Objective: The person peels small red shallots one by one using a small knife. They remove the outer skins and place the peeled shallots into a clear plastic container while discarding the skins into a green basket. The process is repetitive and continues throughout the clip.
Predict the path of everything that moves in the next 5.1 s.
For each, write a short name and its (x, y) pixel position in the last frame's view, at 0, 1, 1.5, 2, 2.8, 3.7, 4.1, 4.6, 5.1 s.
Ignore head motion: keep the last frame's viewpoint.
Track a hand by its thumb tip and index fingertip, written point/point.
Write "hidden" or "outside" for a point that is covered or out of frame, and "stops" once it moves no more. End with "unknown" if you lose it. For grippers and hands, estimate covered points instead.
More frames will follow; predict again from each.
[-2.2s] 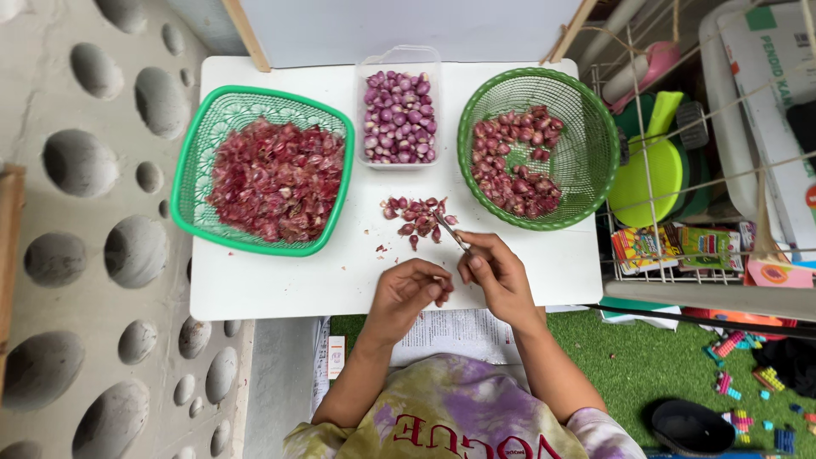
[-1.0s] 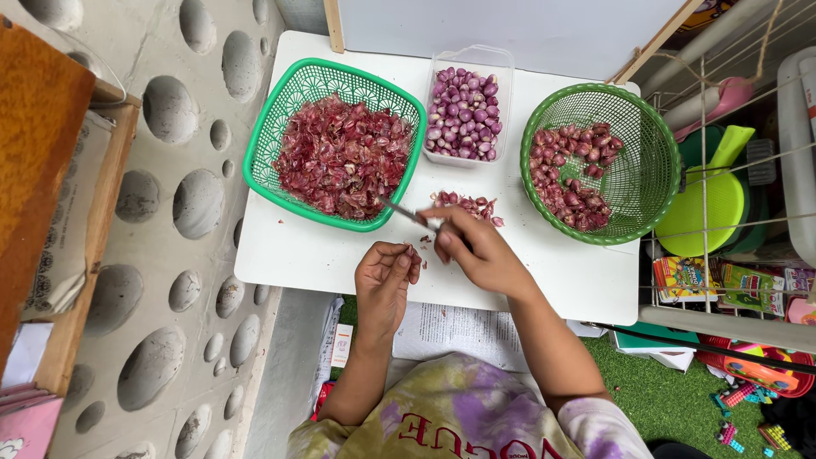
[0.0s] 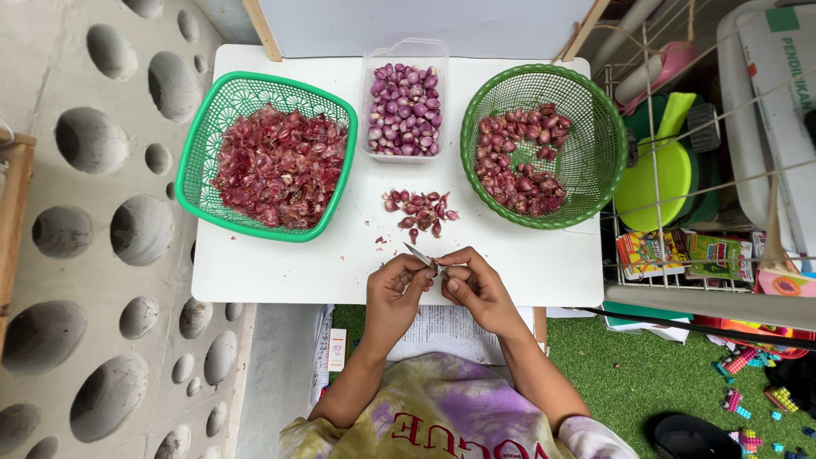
small knife: (427, 260) (451, 263) (447, 240) (310, 190) (389, 278) (417, 283) (425, 280) (423, 290) (425, 290)
small red shallot: (431, 266) (449, 268) (431, 271) (376, 263) (395, 277) (417, 283) (421, 277) (423, 288) (423, 286)
left hand: (431, 271)/(431, 271) (447, 276)/(449, 267) (428, 276)/(433, 264) (371, 270)/(373, 257) (393, 275)/(388, 272) (415, 289)/(413, 279) stops
right hand: (449, 282)/(440, 267) (474, 280)/(462, 275) (467, 259)/(456, 252) (345, 209)/(328, 185) (415, 289)/(396, 270) (442, 296)/(422, 281) (448, 297)/(429, 274) (446, 307)/(428, 285) (444, 307)/(428, 283)

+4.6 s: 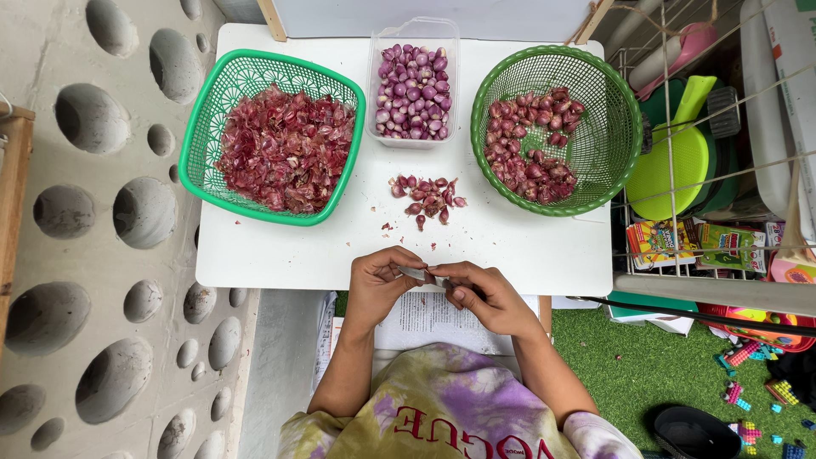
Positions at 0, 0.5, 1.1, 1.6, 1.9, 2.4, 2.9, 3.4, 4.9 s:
small knife: (427, 277) (429, 277) (432, 267) (442, 262) (440, 262) (448, 265) (452, 293) (457, 312) (471, 249)
small red shallot: (427, 274) (427, 273) (428, 263) (433, 256) (438, 259) (440, 266) (446, 297) (444, 318) (451, 249)
left hand: (421, 279)/(420, 266) (421, 278)/(421, 263) (425, 273)/(425, 255) (427, 265)/(422, 254) (430, 263)/(424, 256) (437, 273)/(433, 265) (441, 299)/(438, 291) (437, 320)/(440, 310) (443, 243)/(442, 238)
right hand: (450, 294)/(432, 272) (448, 294)/(432, 270) (450, 285)/(436, 263) (460, 282)/(443, 258) (454, 280)/(441, 257) (467, 289)/(448, 263) (473, 314)/(454, 290) (478, 334)/(456, 310) (485, 264)/(466, 247)

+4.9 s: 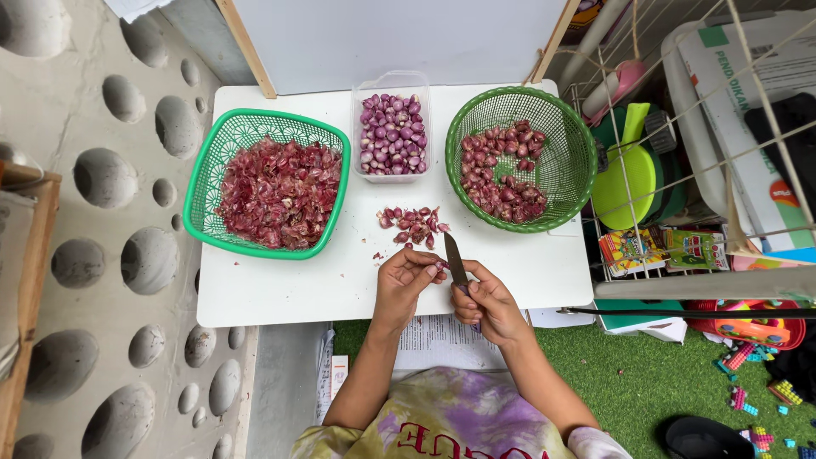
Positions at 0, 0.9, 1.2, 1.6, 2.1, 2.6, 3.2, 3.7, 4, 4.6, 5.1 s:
small knife: (458, 270) (440, 260) (444, 261) (446, 255) (443, 260) (447, 262) (457, 263) (382, 197) (299, 174) (413, 154) (578, 338)
small red shallot: (440, 272) (435, 254) (439, 256) (441, 254) (439, 254) (441, 256) (440, 261) (387, 273) (363, 286) hidden hidden
left hand: (432, 267)/(431, 263) (435, 264)/(426, 252) (437, 264)/(428, 254) (437, 262)/(429, 253) (436, 262)/(428, 254) (436, 264)/(430, 255) (435, 264)/(429, 254) (384, 277)/(374, 270) (359, 288)/(350, 282) (398, 180)/(391, 172) (414, 362)/(421, 352)
right hand: (472, 282)/(454, 269) (451, 280)/(442, 255) (457, 280)/(447, 256) (463, 277)/(450, 255) (456, 280)/(446, 256) (460, 279)/(450, 256) (472, 276)/(452, 263) (406, 219)/(386, 209) (312, 189)/(308, 180) (387, 159)/(383, 141) (557, 356)/(550, 334)

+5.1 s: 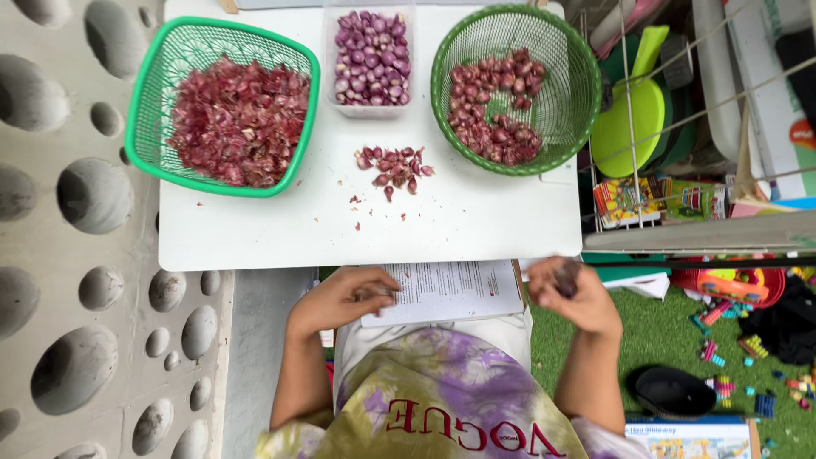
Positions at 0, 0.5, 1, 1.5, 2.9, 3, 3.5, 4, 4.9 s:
small knife: (562, 280) (531, 288) (540, 292) (542, 316) (459, 235) (458, 235) (454, 242) (459, 246) (464, 245)
small red shallot: (389, 194) (389, 194) (389, 194) (389, 194) (453, 227) (452, 228) (449, 234) stops
left hand: (390, 301)/(398, 292) (372, 281)/(355, 295) (372, 277)/(355, 293) (375, 288)/(355, 287) (452, 237)/(456, 226) (449, 236)/(456, 221) (441, 240)/(453, 223) (447, 240)/(449, 232) (451, 244)/(449, 229)
right hand: (539, 298)/(534, 277) (512, 292)/(526, 277) (518, 299)/(534, 283) (525, 310)/(547, 291) (470, 253)/(464, 225) (470, 254)/(464, 225) (467, 259)/(460, 229) (472, 265)/(459, 238) (471, 258)/(460, 233)

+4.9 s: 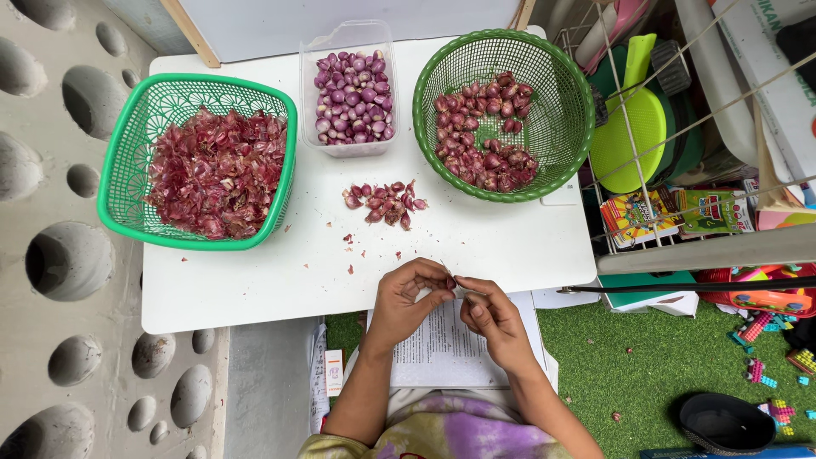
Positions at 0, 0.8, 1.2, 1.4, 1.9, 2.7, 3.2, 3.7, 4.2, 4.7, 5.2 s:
small knife: (464, 293) (459, 279) (463, 286) (467, 284) (461, 290) (457, 282) (451, 282) (446, 282) (444, 288) (443, 289) (452, 288)
left hand: (449, 295)/(445, 279) (444, 284)/(446, 272) (446, 289)/(449, 274) (444, 286)/(451, 270) (444, 281)/(450, 265) (440, 279)/(436, 273) (437, 279)/(430, 270) (437, 282)/(432, 277) (435, 282)/(429, 277) (431, 280)/(425, 279) (437, 282)/(435, 272)
right hand: (472, 307)/(458, 281) (473, 302)/(459, 277) (479, 305)/(460, 284) (483, 302)/(462, 282) (471, 309)/(462, 271) (461, 304)/(454, 274) (457, 301)/(448, 273) (457, 303)/(450, 279) (455, 309)/(448, 281) (453, 304)/(449, 280) (462, 307)/(452, 277)

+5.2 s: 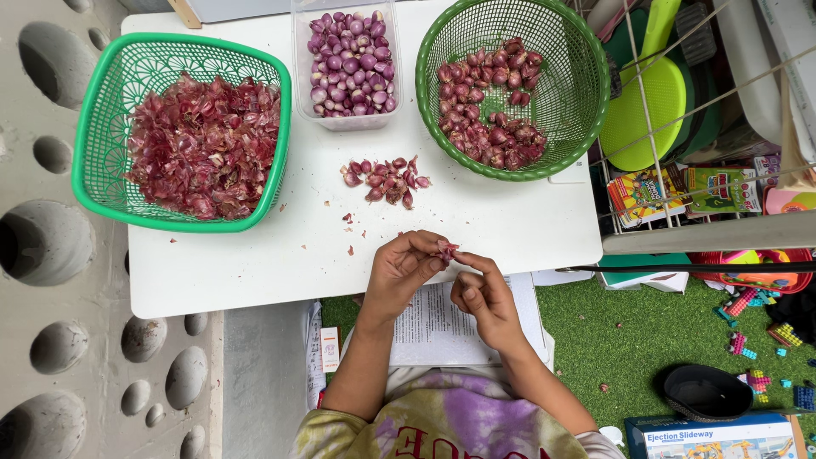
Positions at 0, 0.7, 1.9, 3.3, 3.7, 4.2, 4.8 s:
small knife: (455, 269) (459, 269) (485, 224) (451, 263) (450, 263) (456, 254) (448, 266)
left hand: (440, 263)/(438, 253) (445, 264)/(444, 249) (436, 254)/(439, 237) (441, 259)/(443, 259) (444, 263)/(443, 266) (451, 264)/(447, 267) (443, 262)/(443, 254)
right hand: (465, 289)/(455, 258) (468, 285)/(458, 255) (500, 252)/(486, 224) (463, 287)/(457, 254) (462, 286)/(459, 258) (468, 281)/(465, 260) (459, 288)/(457, 257)

